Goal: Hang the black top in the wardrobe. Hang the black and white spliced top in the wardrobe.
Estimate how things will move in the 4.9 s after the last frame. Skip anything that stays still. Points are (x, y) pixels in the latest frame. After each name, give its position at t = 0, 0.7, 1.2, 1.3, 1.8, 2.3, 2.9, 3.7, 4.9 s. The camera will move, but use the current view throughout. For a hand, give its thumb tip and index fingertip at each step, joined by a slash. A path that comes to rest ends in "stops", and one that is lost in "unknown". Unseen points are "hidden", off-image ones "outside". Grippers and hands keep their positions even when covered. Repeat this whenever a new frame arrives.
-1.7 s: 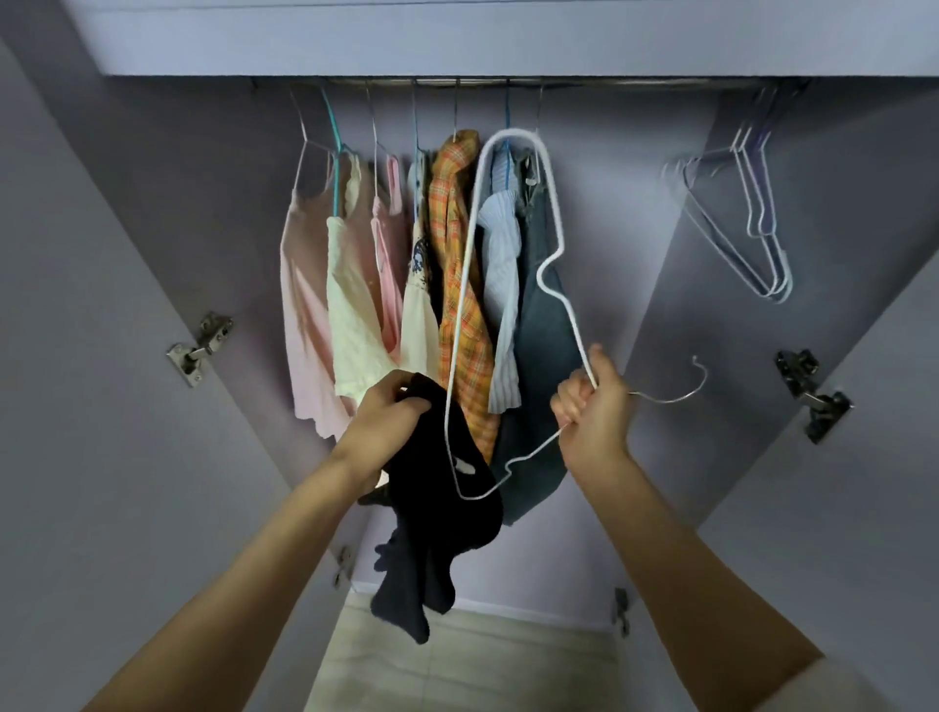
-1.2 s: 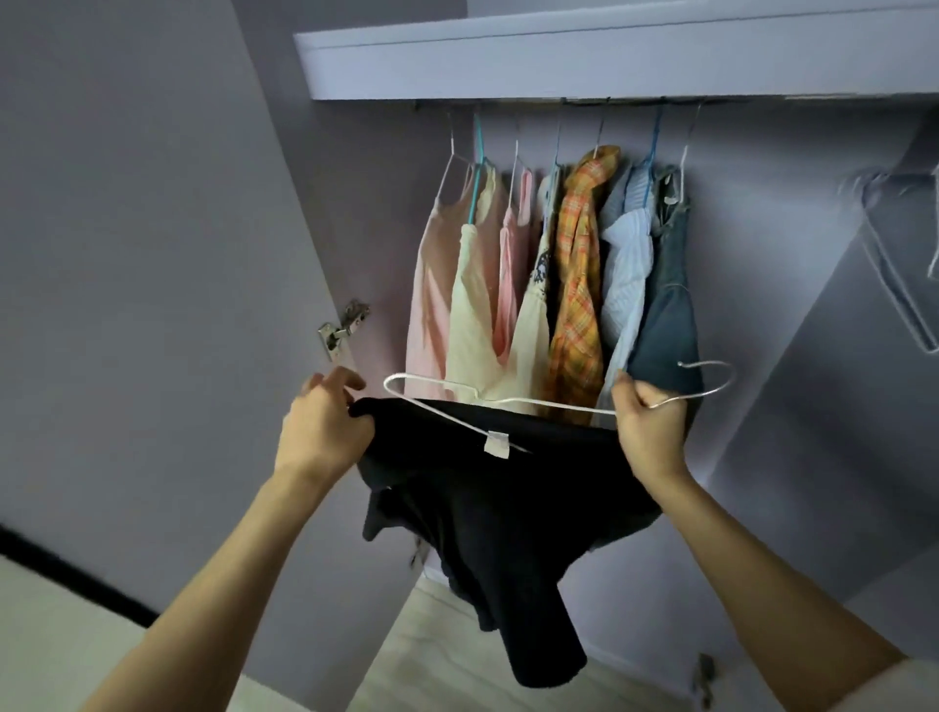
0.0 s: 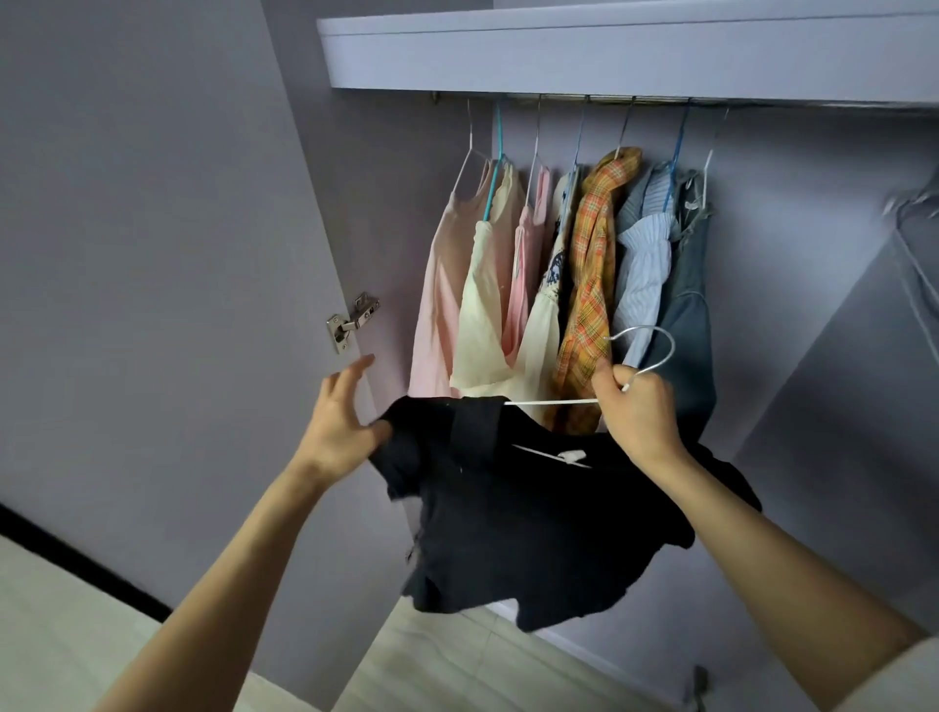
black top: (536, 521) (492, 512) (466, 512) (454, 515) (691, 584) (889, 657) (745, 312) (757, 297) (757, 297)
white wire hanger: (580, 423) (523, 402) (469, 399) (486, 405) (660, 485) (895, 421) (789, 198) (776, 209) (776, 209)
left hand: (389, 420)/(377, 362) (440, 393)/(449, 401) (379, 402)/(388, 407) (394, 408)/(406, 409) (584, 461)/(590, 466) (706, 367)/(712, 339) (683, 334)/(705, 291) (577, 420)/(576, 385) unknown
right hand: (597, 365)/(621, 406) (677, 439)/(667, 418) (685, 459)/(678, 432) (676, 456)/(677, 402) (870, 585)/(913, 628) outside (800, 270)/(804, 269) (663, 453)/(655, 440) unknown

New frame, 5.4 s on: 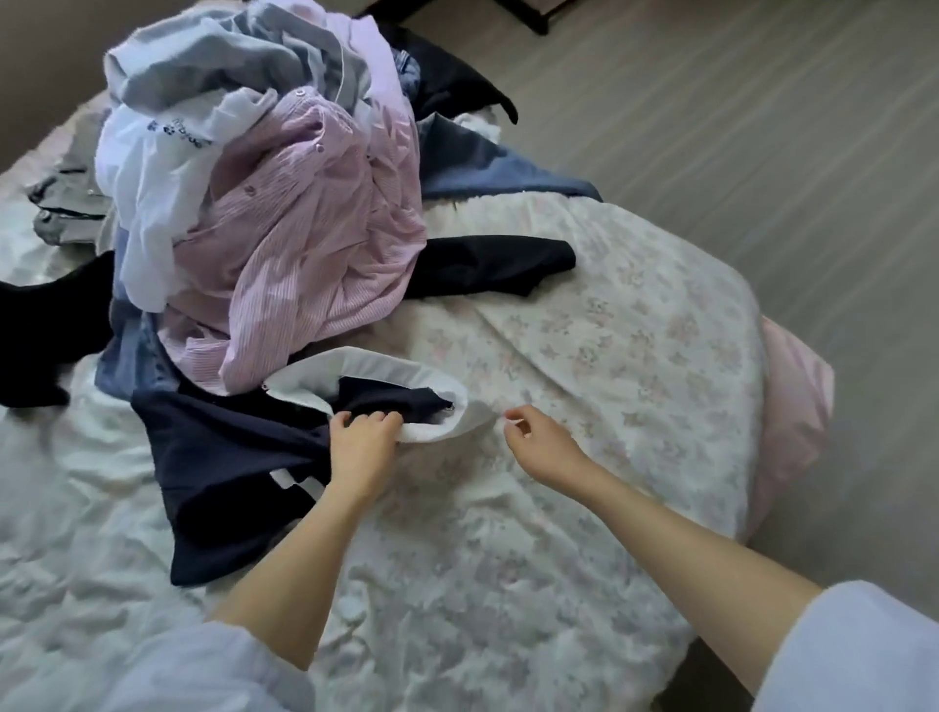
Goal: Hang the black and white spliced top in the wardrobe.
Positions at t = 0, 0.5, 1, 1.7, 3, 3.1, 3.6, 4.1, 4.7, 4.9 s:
dark top with white collar: (279, 462) (386, 525) outside hidden hidden hidden hidden hidden hidden hidden
left hand: (387, 438)/(393, 428) (550, 569)/(527, 497) (849, 513)/(846, 505) unknown
right hand: (502, 420)/(504, 406) (566, 462)/(535, 416) outside unknown

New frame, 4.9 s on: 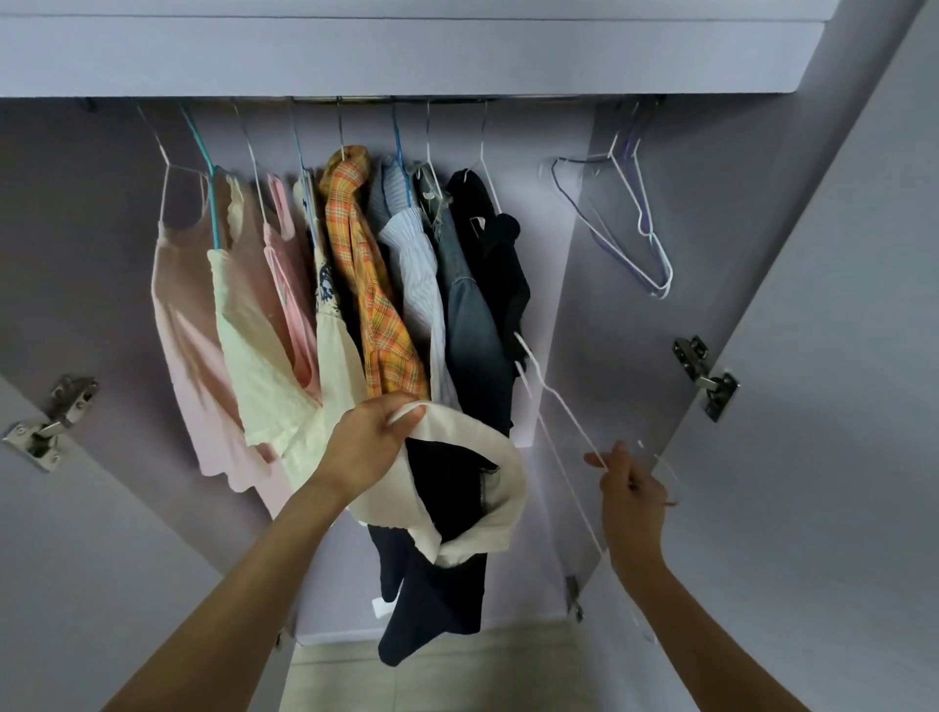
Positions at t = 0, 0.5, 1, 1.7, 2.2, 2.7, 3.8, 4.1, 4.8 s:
dark top with white collar: (440, 521) (421, 542) (426, 523) (328, 515) (294, 487) (306, 463) (374, 478) (335, 519) (318, 536)
white wire hanger: (587, 470) (501, 387) (466, 418) (394, 421) (360, 378) (343, 375) (382, 380) (361, 397) (310, 425)
left hand: (417, 404)/(425, 407) (419, 426)/(429, 438) (280, 467)/(307, 447) (187, 384)/(227, 371) (86, 408)/(86, 388) (39, 376)/(37, 377) (233, 384)/(218, 340) (310, 408)/(317, 412) (270, 435)/(268, 442)
right hand: (620, 445)/(589, 466) (563, 374)/(568, 429) (520, 363)/(533, 401) (436, 361)/(437, 400) (399, 299)/(401, 326) (339, 333)/(360, 345) (359, 331)/(384, 362) (342, 378)/(343, 373) (422, 372)/(415, 393)

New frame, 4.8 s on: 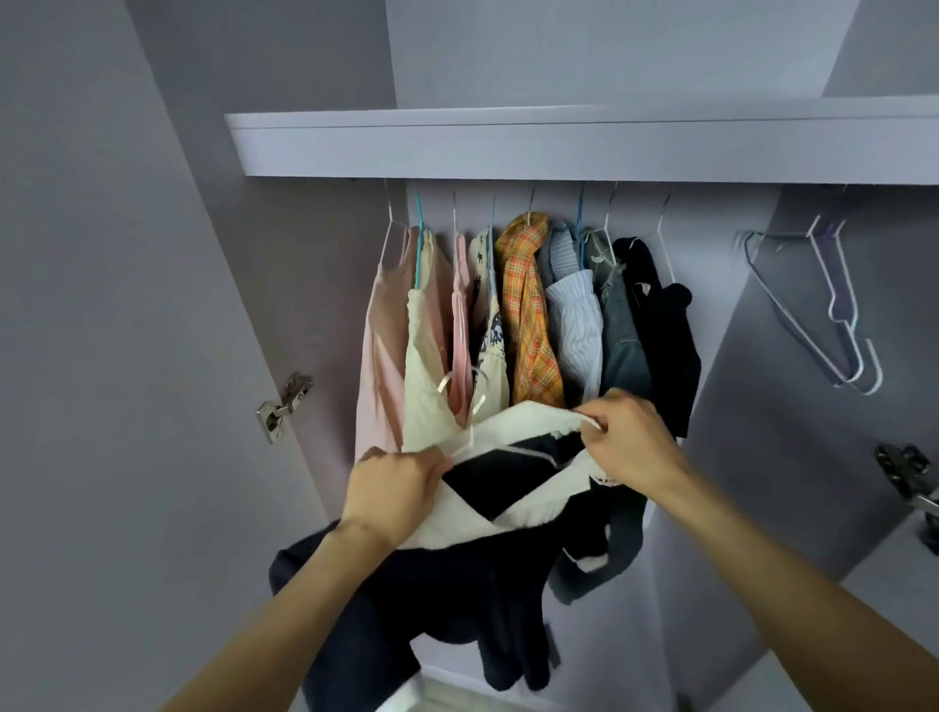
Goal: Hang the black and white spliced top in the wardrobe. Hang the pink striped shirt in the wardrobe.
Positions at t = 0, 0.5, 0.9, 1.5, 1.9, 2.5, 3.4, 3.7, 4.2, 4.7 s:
dark top with white collar: (469, 551) (478, 515) (517, 553) (594, 489) (694, 555) outside (713, 371) (699, 347) (705, 330) hidden
white wire hanger: (477, 448) (489, 437) (523, 435) (677, 420) (674, 460) (814, 540) (717, 266) (697, 240) (705, 234) hidden
left hand: (446, 449)/(439, 455) (450, 414)/(446, 423) (396, 427)/(406, 409) (410, 436)/(413, 418) (612, 425)/(616, 433) (696, 447)/(710, 418) (648, 374)/(667, 335) (647, 371)/(665, 334) (570, 417)/(558, 375) outside
right hand: (582, 421)/(572, 439) (486, 412)/(479, 404) (530, 406)/(532, 412) (675, 381)/(665, 395) (682, 419)/(663, 424) (911, 598)/(934, 615) (740, 315)/(753, 308) (706, 288)/(716, 282) (631, 402)/(620, 382) outside

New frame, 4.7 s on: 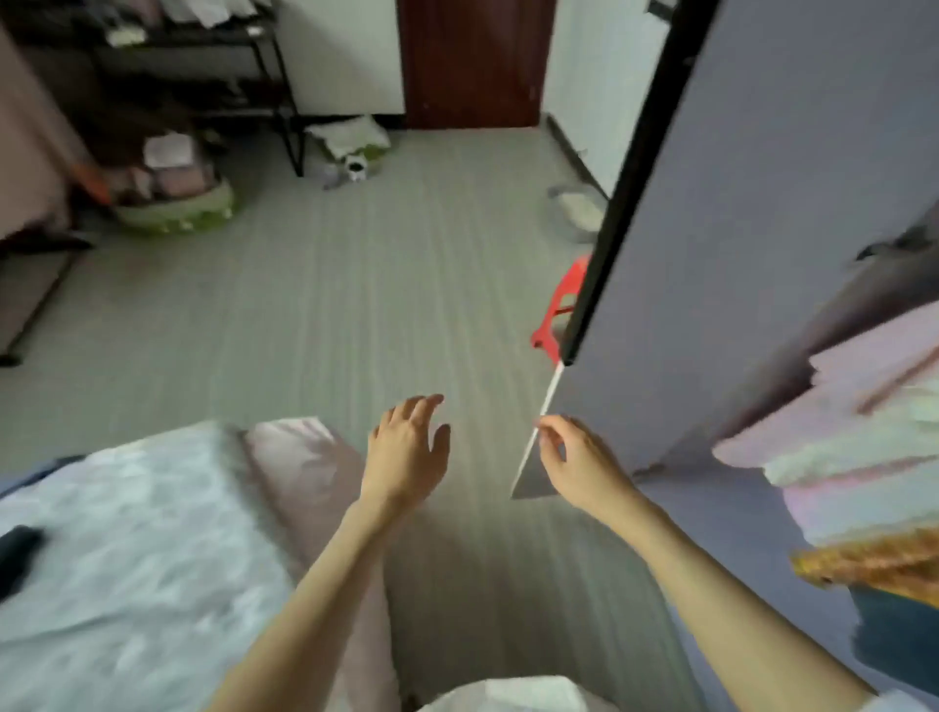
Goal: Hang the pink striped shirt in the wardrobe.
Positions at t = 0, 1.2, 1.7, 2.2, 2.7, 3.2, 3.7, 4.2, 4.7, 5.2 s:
pink striped shirt: hidden outside outside (96, 612) (92, 588) (115, 592) (320, 392) (905, 403) outside outside
left hand: (443, 421)/(436, 389) outside outside outside/(94, 643) (137, 644)/(144, 609) (151, 501)/(151, 492) (301, 202)/(278, 113) outside/(889, 158) outside outside
right hand: (544, 438)/(537, 423) outside (118, 669)/(95, 672) (340, 513)/(338, 487) (246, 571)/(242, 576) (317, 438)/(298, 434) (589, 102)/(538, 100) outside outside outside

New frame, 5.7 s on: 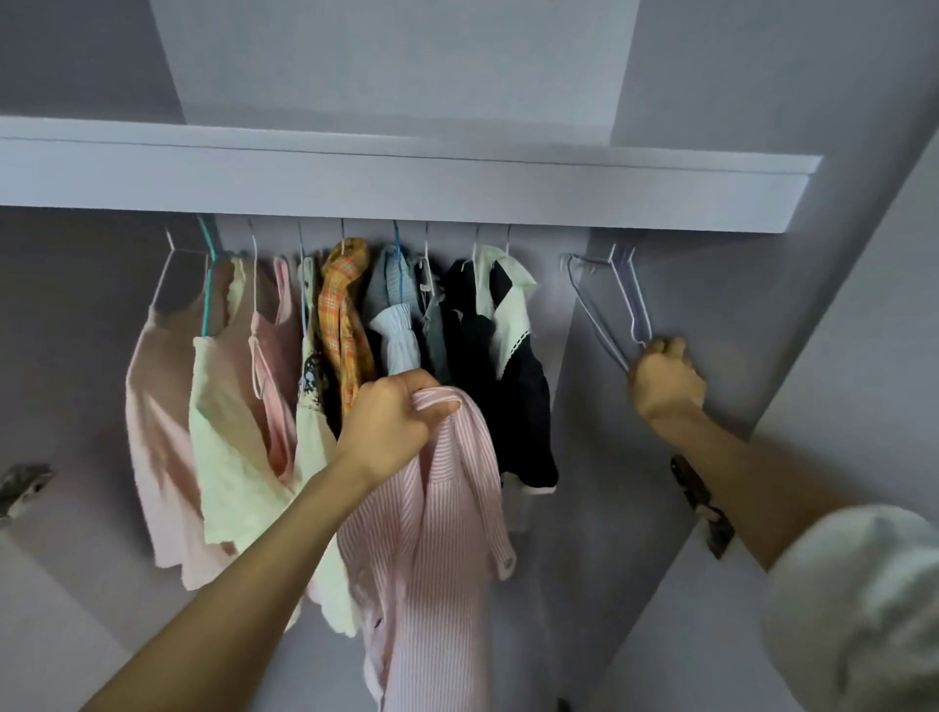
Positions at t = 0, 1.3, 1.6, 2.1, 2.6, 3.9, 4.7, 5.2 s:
pink striped shirt: (425, 543) outside outside outside outside outside outside (132, 698)
white wire hanger: (616, 308) (594, 524) (623, 522) (567, 562) (483, 660) (334, 557) (301, 561) (261, 517)
left hand: (453, 399)/(444, 407) (436, 542)/(432, 557) (408, 532)/(398, 530) (393, 544)/(389, 546) (257, 521)/(293, 488) (39, 488)/(9, 482) (16, 471)/(33, 430) (95, 474)/(110, 466)
right hand: (645, 366)/(660, 352) (590, 600)/(585, 615) (592, 605)/(588, 638) (575, 545)/(572, 538) (486, 561)/(501, 635) (348, 504)/(361, 539) (278, 486)/(276, 513) (228, 455)/(223, 437)

